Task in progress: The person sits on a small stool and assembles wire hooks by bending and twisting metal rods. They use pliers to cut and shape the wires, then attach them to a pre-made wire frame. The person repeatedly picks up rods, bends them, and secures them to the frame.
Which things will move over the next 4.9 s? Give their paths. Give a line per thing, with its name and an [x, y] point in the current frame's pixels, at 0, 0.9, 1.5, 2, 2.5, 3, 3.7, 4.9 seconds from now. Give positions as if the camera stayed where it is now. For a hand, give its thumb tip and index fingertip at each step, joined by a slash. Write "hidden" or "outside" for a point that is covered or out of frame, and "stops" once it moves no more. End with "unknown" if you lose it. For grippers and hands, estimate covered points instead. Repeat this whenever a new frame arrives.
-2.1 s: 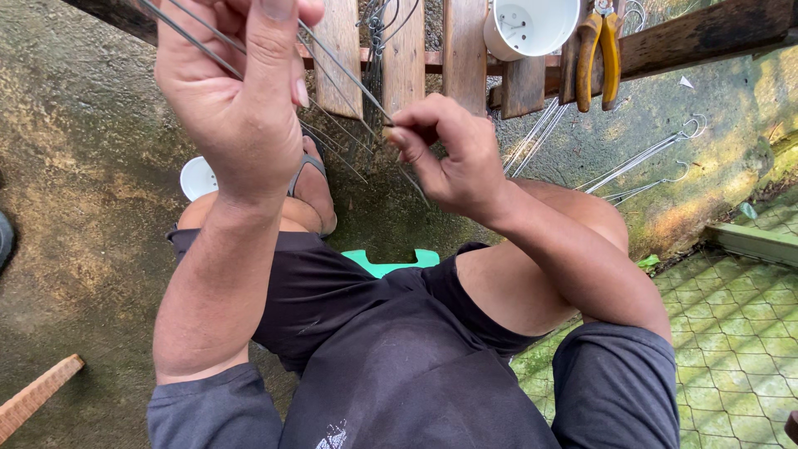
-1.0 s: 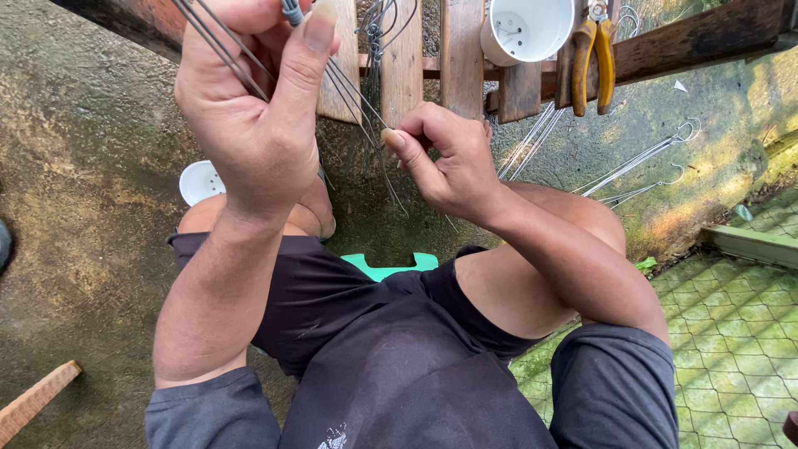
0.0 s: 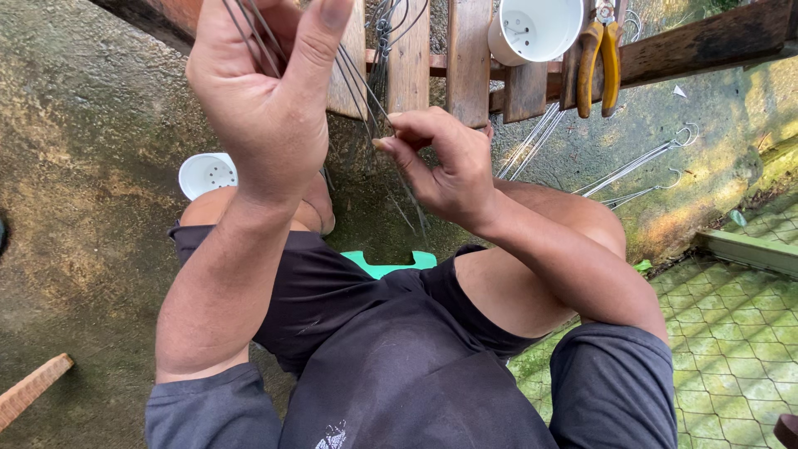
wire pot hanger with hook: [264, 60] [251, 46] [292, 59] [273, 48] [244, 48] [222, 38] [213, 39] [323, 50]
wire pot hanger with hook: [358, 85] [379, 72] [409, 83] [372, 95] [351, 87] [347, 79] [329, 87] [394, 96]
left hand: [325, 5]/[308, 23] outside/[316, 33] [351, 20]/[368, 57] [327, 7]/[344, 43] outside/[303, 51] outside/[258, 59] outside/[253, 67] [381, 42]/[400, 27]
right hand: [382, 145]/[392, 119] [404, 119]/[404, 110] [421, 108]/[414, 107] [401, 130]/[387, 129] [385, 153]/[404, 138] [392, 149]/[405, 140] [386, 158]/[388, 145] [400, 142]/[387, 137]

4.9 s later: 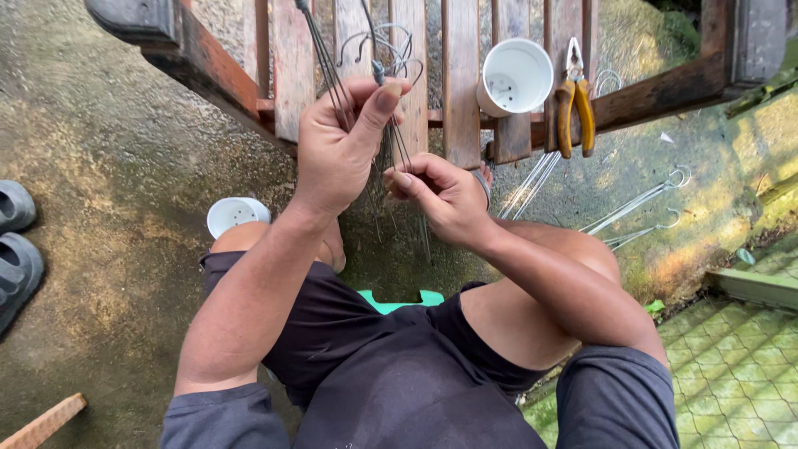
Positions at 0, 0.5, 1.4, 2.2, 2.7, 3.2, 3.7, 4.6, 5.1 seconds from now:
wire pot hanger with hook: [339, 105] [337, 83] [338, 60] [359, 69] [338, 48] [280, 62] [343, 109] [406, 98] [413, 107]
wire pot hanger with hook: [397, 140] [441, 96] [444, 80] [432, 89] outside outside [446, 89] [436, 144] [439, 139]
left hand: [384, 98]/[400, 87] [347, 91]/[384, 48] [344, 85]/[383, 53] [360, 85]/[385, 51] [336, 65]/[371, 35] [276, 78]/[311, 39] [368, 106]/[378, 74] [411, 103]/[449, 87] [420, 123]/[450, 91]
right hand: [403, 179]/[392, 175] [439, 143]/[423, 145] [440, 138]/[434, 132] [436, 151]/[427, 139] outside outside [445, 161]/[442, 140] [440, 202]/[429, 183] [448, 188]/[445, 180]

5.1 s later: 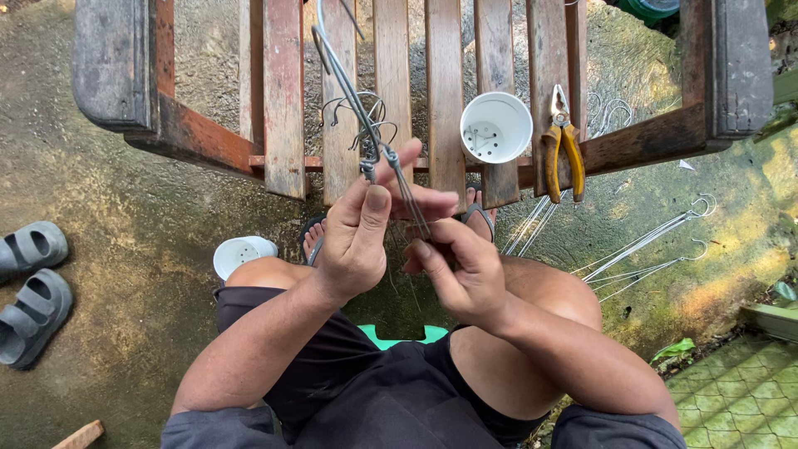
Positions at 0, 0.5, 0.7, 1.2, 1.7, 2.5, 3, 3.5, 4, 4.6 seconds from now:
wire pot hanger with hook: [370, 180] [372, 178] [365, 177] [364, 180] [369, 175] [364, 181] [364, 174] [367, 177] [365, 172] [355, 172]
wire pot hanger with hook: [409, 200] [413, 190] [406, 188] [394, 191] [392, 187] [395, 187] stops
left hand: [375, 196]/[408, 161] [377, 191]/[408, 142] [369, 189]/[398, 135] [370, 190]/[399, 143] [381, 178]/[399, 130] [372, 180]/[403, 132] [371, 173]/[407, 135] [376, 179]/[409, 136] [367, 173]/[399, 126] [360, 177]/[388, 126]
right hand: [419, 247]/[415, 239] [421, 230]/[417, 218] [415, 227]/[411, 213] [403, 231]/[403, 218] [408, 221]/[405, 209] [409, 226]/[402, 214] [407, 230]/[397, 220] [409, 231]/[402, 223] [413, 232]/[411, 226] [414, 231]/[400, 219]

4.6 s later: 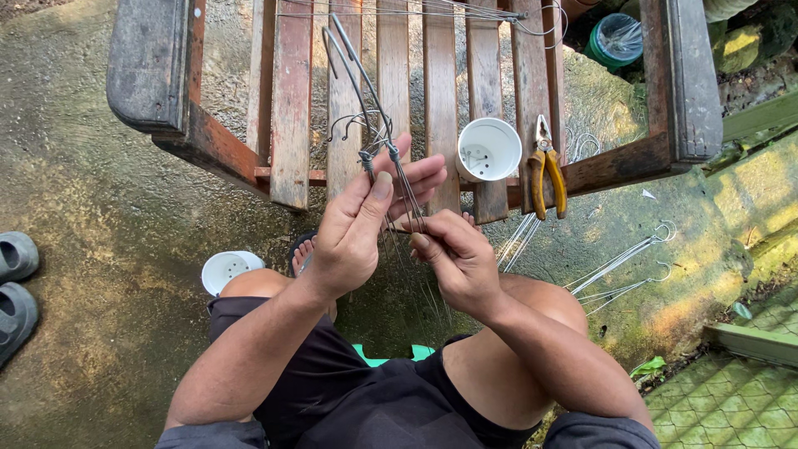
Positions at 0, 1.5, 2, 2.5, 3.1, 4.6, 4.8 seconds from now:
wire pot hanger with hook: [372, 178] hidden hidden [303, 170] [383, 215] [433, 219] [435, 212]
wire pot hanger with hook: [407, 190] hidden hidden [323, 171] [410, 217] [478, 204] [480, 200]
left hand: [378, 182]/[403, 138] [330, 144]/[348, 127] [328, 142]/[340, 132] [314, 167]/[341, 142] [391, 218]/[422, 215] [448, 228]/[466, 202] [454, 216]/[474, 194]

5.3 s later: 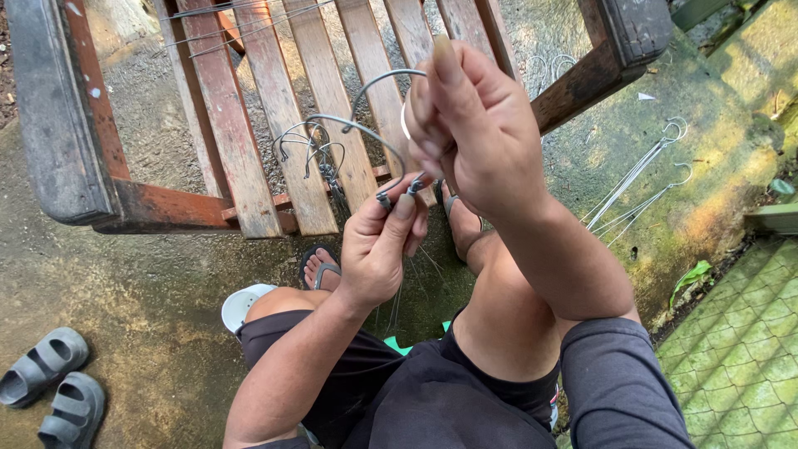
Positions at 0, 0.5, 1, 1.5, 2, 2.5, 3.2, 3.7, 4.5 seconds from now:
wire pot hanger with hook: [387, 205] [375, 196] [376, 202] [372, 192] [369, 196] [355, 196] [391, 191] [395, 195] [377, 188]
wire pot hanger with hook: [415, 188] [399, 181] [416, 179] [413, 191] [428, 187] [438, 196] [404, 192] [403, 193] [384, 187]
left hand: [405, 205]/[423, 176] [389, 198]/[408, 168] [387, 203]/[413, 162] [384, 196]/[401, 150] [383, 198]/[389, 145] [367, 209]/[367, 188] [394, 209]/[406, 180] [399, 212]/[416, 186] [381, 202]/[398, 182]
right hand: [450, 67]/[437, 122] [397, 183]/[391, 171] [427, 165]/[423, 154] [416, 182]/[411, 169] [432, 188]/[427, 179] [447, 183]/[439, 174] [408, 177]/[402, 163] [412, 180]/[402, 166] [396, 188]/[388, 148]

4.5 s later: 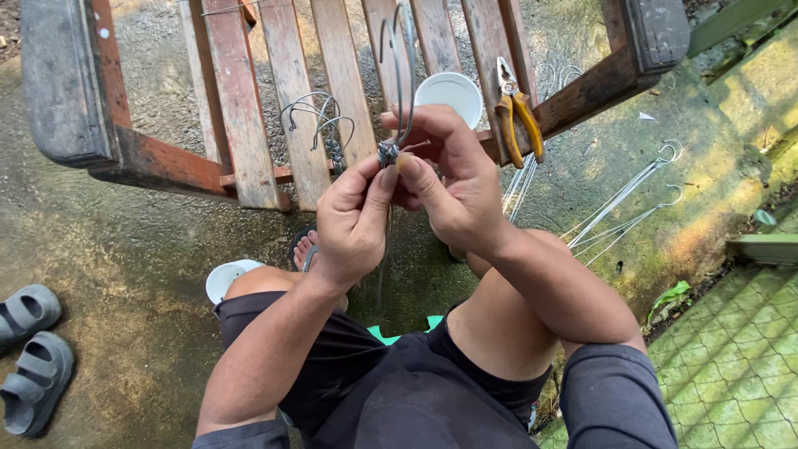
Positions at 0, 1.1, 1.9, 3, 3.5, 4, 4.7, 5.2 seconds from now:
wire pot hanger with hook: [385, 163] [322, 123] [326, 133] [376, 142] [382, 131] [372, 135] [365, 141] [427, 168]
wire pot hanger with hook: [393, 162] [330, 123] [335, 134] [384, 146] [391, 134] [383, 136] [377, 145] [436, 161]
left hand: [388, 178]/[407, 160] [325, 138]/[342, 115] [327, 137]/[347, 117] [371, 133]/[387, 112] [388, 134]/[393, 97] [381, 142]/[387, 104] [372, 149]/[377, 111] [431, 182]/[447, 160]
right hand: [407, 162]/[403, 122] [373, 181]/[372, 174] unknown

